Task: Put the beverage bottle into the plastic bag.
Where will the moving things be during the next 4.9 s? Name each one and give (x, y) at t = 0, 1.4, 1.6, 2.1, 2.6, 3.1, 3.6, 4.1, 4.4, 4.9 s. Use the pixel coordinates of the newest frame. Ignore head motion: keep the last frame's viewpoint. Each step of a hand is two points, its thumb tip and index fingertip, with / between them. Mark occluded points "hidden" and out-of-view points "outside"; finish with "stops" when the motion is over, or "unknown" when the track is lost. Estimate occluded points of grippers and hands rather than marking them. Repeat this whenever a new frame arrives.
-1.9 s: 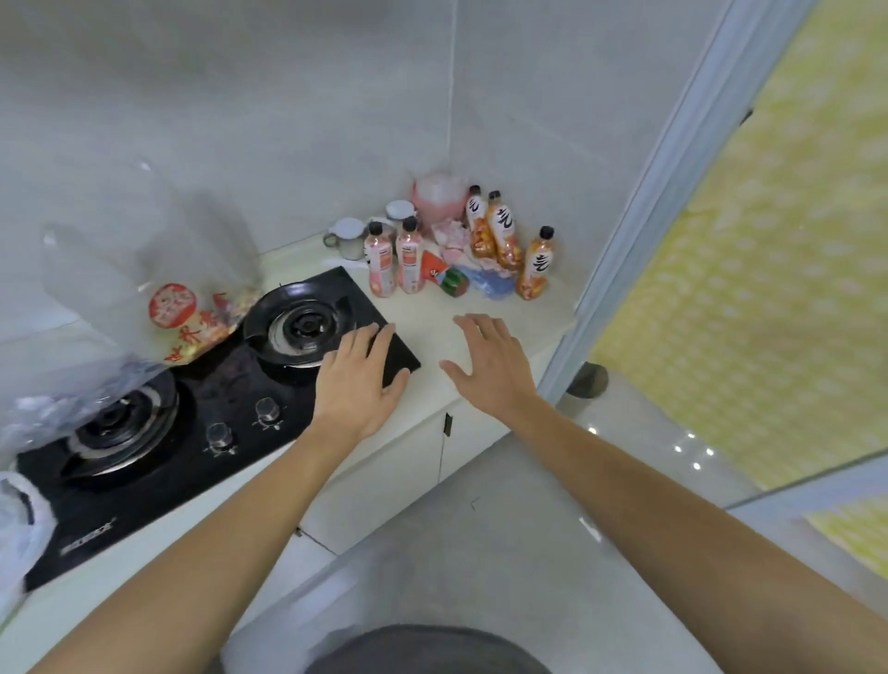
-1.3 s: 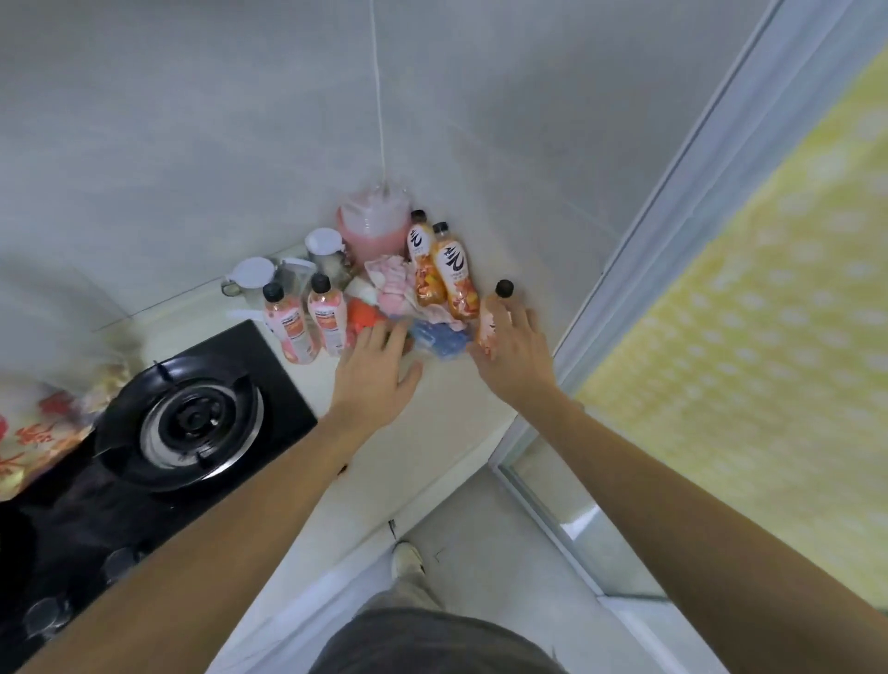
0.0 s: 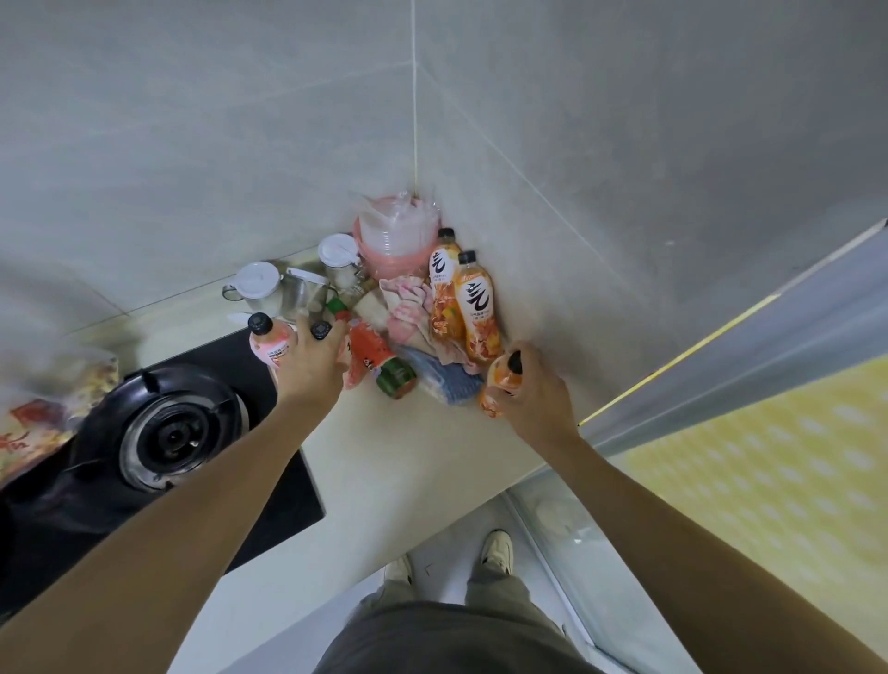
pink drink bottle with black cap: (326, 347) outside outside outside outside outside outside stops
orange drink bottle with black cap: (501, 384) outside outside outside outside outside outside stops
left hand: (336, 375)/(343, 333) outside outside outside outside outside outside outside outside outside
right hand: (488, 390)/(510, 354) outside outside outside outside outside outside outside outside outside

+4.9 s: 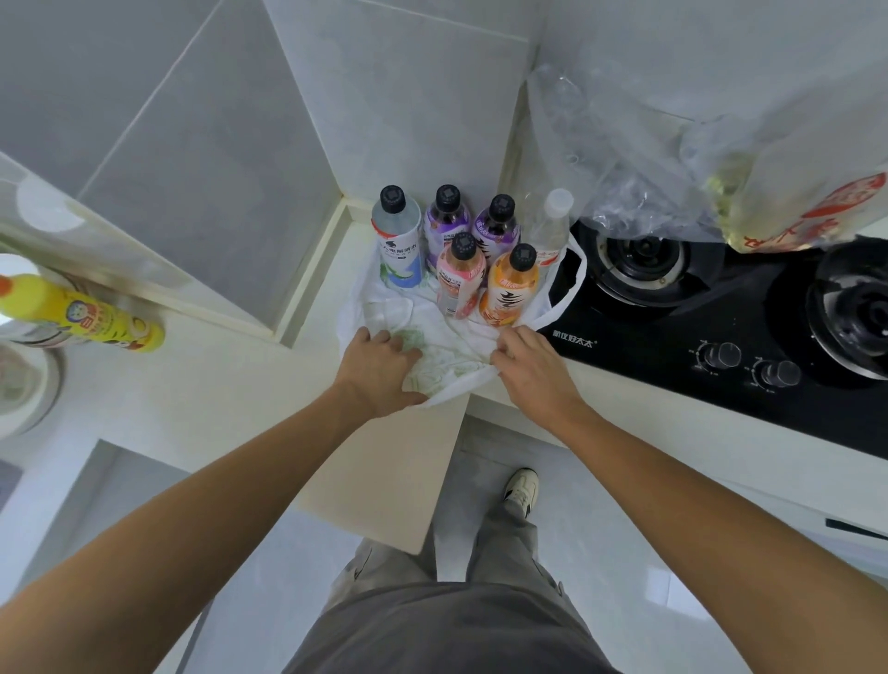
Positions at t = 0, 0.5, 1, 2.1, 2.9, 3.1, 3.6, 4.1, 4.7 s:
white plastic bag with green print: (451, 336) (456, 331) (462, 330) (463, 327) (413, 294) stops
left hand: (425, 392)/(413, 352) (423, 359)/(376, 321) (404, 331)/(363, 323) (364, 348)/(334, 328) (755, 502)/(729, 418) outside outside outside outside
right hand: (512, 370)/(503, 362) (531, 372)/(533, 368) (525, 364)/(539, 361) (520, 386)/(525, 366) (780, 518)/(810, 466) outside outside outside outside

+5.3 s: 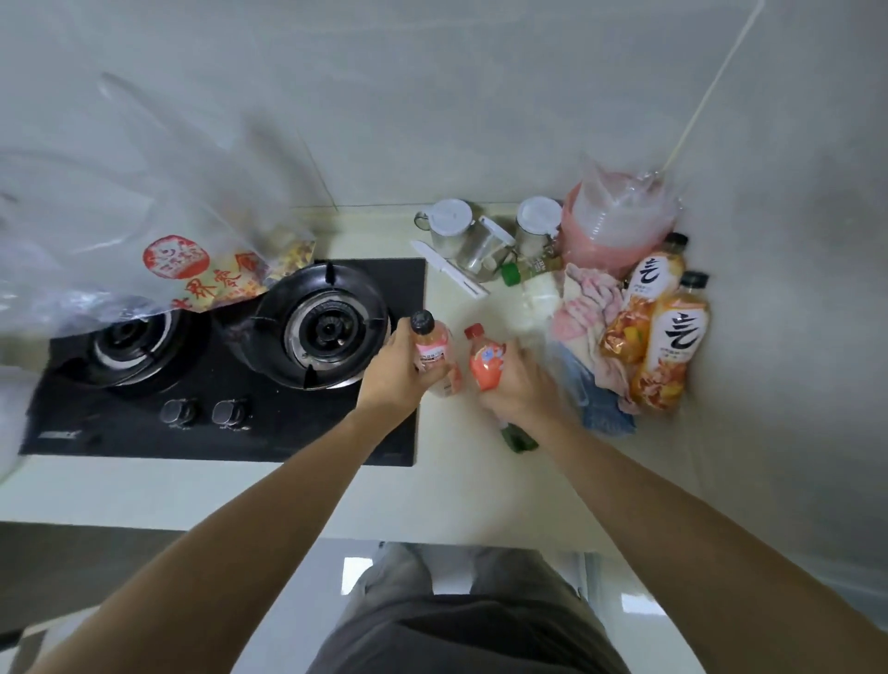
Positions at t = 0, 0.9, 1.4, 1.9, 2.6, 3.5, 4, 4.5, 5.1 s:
pink drink bottle with black cap: (434, 354) outside outside outside outside outside outside outside outside
red and green bottle with red cap: (494, 379) outside outside outside outside outside outside outside outside
left hand: (453, 365)/(425, 339) outside outside outside outside outside outside outside outside/(61, 595)
right hand: (482, 395)/(512, 338) outside outside outside outside outside outside outside outside

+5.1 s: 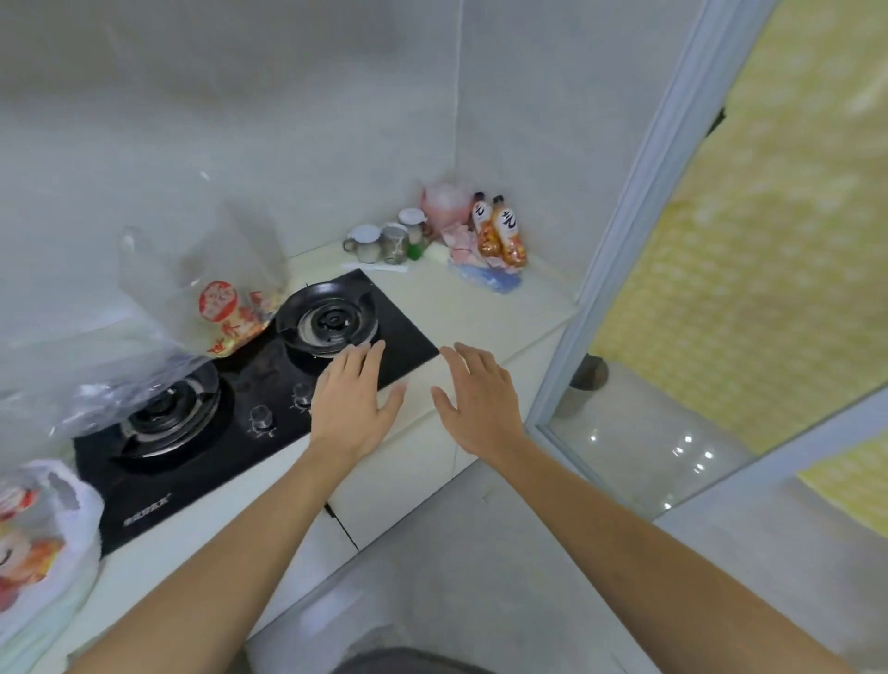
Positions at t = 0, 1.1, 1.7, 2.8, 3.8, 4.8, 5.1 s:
orange drink bottle with black cap: (484, 227) (484, 227) (483, 219) (429, 232) outside outside outside
orange drink bottle with black cap: (508, 232) (508, 232) (501, 230) (470, 223) (202, 628) outside outside
left hand: (400, 382)/(377, 346) (481, 222)/(472, 210) (498, 227)/(474, 203) (452, 236)/(419, 222) outside outside outside
right hand: (437, 385)/(448, 347) (499, 224)/(505, 208) (502, 225)/(493, 192) (477, 221)/(466, 189) (214, 644)/(104, 632) outside outside

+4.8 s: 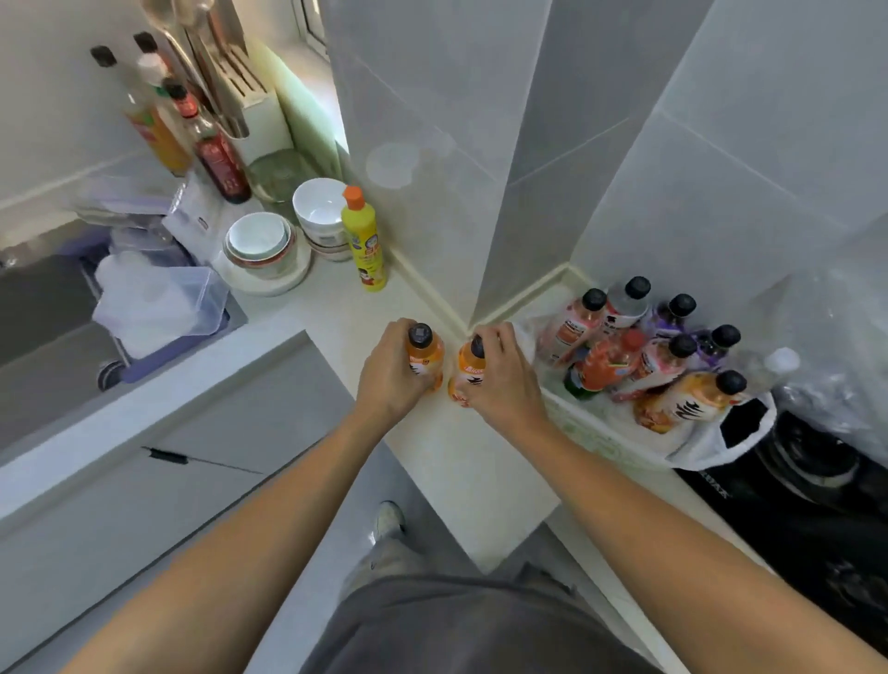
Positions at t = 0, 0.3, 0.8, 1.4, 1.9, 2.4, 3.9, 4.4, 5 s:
orange drink bottle with black cap: (423, 357) (429, 335) (438, 343) (438, 343) (438, 343) (438, 343) (464, 345) (701, 356) (698, 400)
orange drink bottle with black cap: (470, 368) (466, 356) (471, 357) (471, 357) (471, 357) (471, 357) (520, 365) (735, 392) (711, 430)
white plastic bag with green print: (631, 414) (631, 414) (631, 414) (613, 412) (616, 412) (627, 415) (641, 425) stops
left hand: (443, 372)/(423, 340) (447, 357)/(435, 321) (474, 351)/(446, 287) (584, 439)/(575, 410) (585, 416)/(540, 415) (598, 426)/(584, 396) (468, 369)/(455, 330) (640, 374)/(628, 331) (645, 416)/(629, 365)
right hand: (461, 388)/(472, 344) (456, 371)/(471, 318) (517, 397)/(539, 350) (639, 487)/(631, 455) (639, 455)/(641, 456) (645, 454)/(648, 431) (493, 383)/(521, 347) (657, 395)/(713, 357) (639, 443)/(668, 401)

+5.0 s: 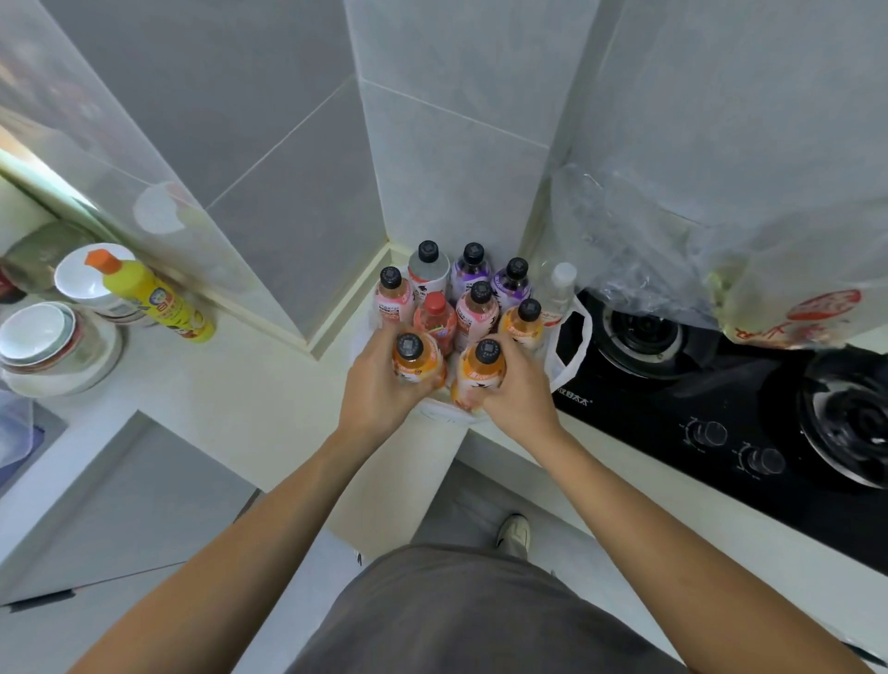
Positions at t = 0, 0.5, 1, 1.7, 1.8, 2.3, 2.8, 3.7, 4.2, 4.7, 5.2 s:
pink drink bottle with black cap: (476, 314) (476, 314) (476, 314) (476, 314) (476, 314) (476, 314) (476, 314) (536, 388) (690, 599) outside outside
red and green bottle with red cap: (434, 321) (434, 321) (434, 321) (434, 321) (434, 321) (434, 321) (434, 321) (484, 381) (628, 563) outside outside
orange drink bottle with black cap: (479, 372) (471, 359) (465, 356) (472, 350) (472, 350) (472, 350) (472, 350) hidden hidden hidden hidden
white plastic bag with green print: (465, 382) (465, 382) (465, 382) (466, 379) (467, 382) (465, 366) (456, 348) (589, 444) outside outside outside
left hand: (448, 375)/(423, 333) (450, 367)/(419, 324) (436, 380)/(409, 340) (367, 377)/(372, 350) (361, 372)/(369, 348) (362, 263)/(372, 284) (389, 198)/(408, 213) (482, 154)/(516, 188) outside outside outside
right hand: (467, 397)/(478, 350) (461, 381)/(474, 335) (463, 379)/(480, 328) (551, 350)/(593, 307) (556, 341)/(588, 320) (586, 258)/(574, 268) (593, 225)/(576, 228) (684, 227)/(679, 249) outside outside outside

